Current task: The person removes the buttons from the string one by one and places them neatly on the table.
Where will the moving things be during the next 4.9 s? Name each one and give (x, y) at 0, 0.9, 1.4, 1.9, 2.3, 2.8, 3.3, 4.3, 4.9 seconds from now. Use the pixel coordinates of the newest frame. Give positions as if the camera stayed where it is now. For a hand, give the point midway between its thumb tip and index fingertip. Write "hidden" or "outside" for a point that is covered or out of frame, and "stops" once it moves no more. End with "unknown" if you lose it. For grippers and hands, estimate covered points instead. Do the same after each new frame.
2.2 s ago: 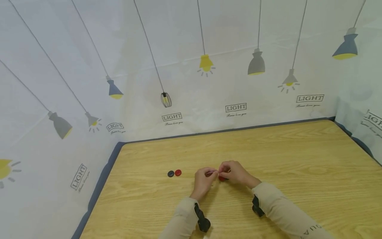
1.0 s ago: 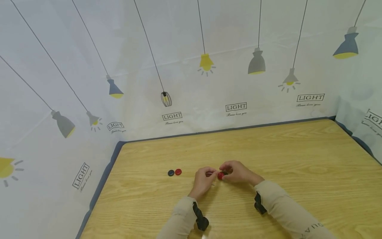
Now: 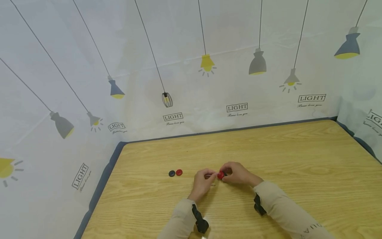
red button: (221, 175) (219, 171) (219, 171) (219, 171) (218, 170) (217, 170) stops

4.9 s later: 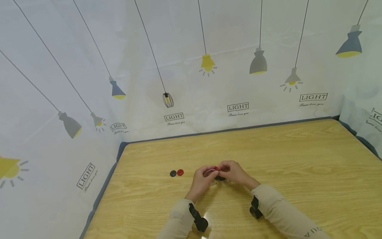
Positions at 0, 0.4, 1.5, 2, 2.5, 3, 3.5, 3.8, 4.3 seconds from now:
red button: (215, 169) (214, 169) (209, 170) (201, 171) (195, 172) (189, 171) stops
left hand: (216, 167) (215, 166) (209, 168) (202, 169) (196, 170) (191, 169) stops

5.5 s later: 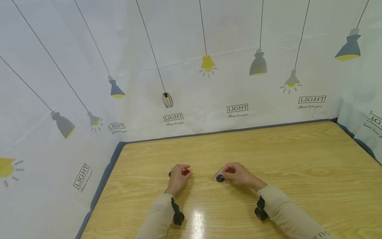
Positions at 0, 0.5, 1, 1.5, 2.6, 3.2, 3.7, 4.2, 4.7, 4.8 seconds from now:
left hand: (192, 167) (216, 168) (217, 170) (215, 168) (217, 171) stops

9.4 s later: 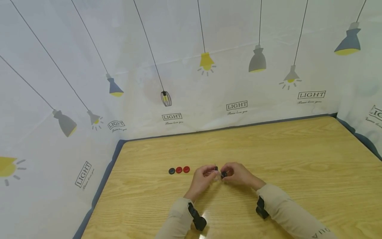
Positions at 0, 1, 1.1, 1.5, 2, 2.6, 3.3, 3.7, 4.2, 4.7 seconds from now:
dark navy button: (216, 168) (217, 169) (217, 169) (216, 169) (213, 168) (209, 168) (199, 171) (193, 172) (187, 170) (195, 168)
thin pink string: (218, 174) (217, 172) (217, 172) (218, 172) (219, 171) (219, 171) (215, 172) (211, 174) (211, 179) (212, 179)
left hand: (216, 167) (217, 167) (217, 166) (216, 166) (213, 166) (209, 166) (200, 169) (194, 170) (190, 167) (197, 165)
right hand: (221, 172) (218, 169) (218, 169) (220, 169) (223, 169) (227, 169) (230, 170) stops

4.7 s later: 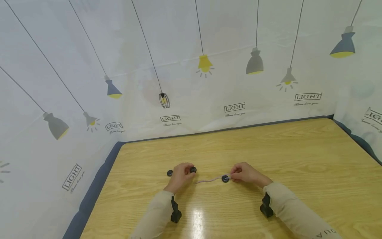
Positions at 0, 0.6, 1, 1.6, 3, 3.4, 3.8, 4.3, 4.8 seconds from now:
thin pink string: (210, 181) (211, 181) (210, 181) (213, 180) (220, 175) (218, 176) stops
left hand: (195, 167) (196, 168) (196, 167) (206, 165) (219, 170) (216, 171) stops

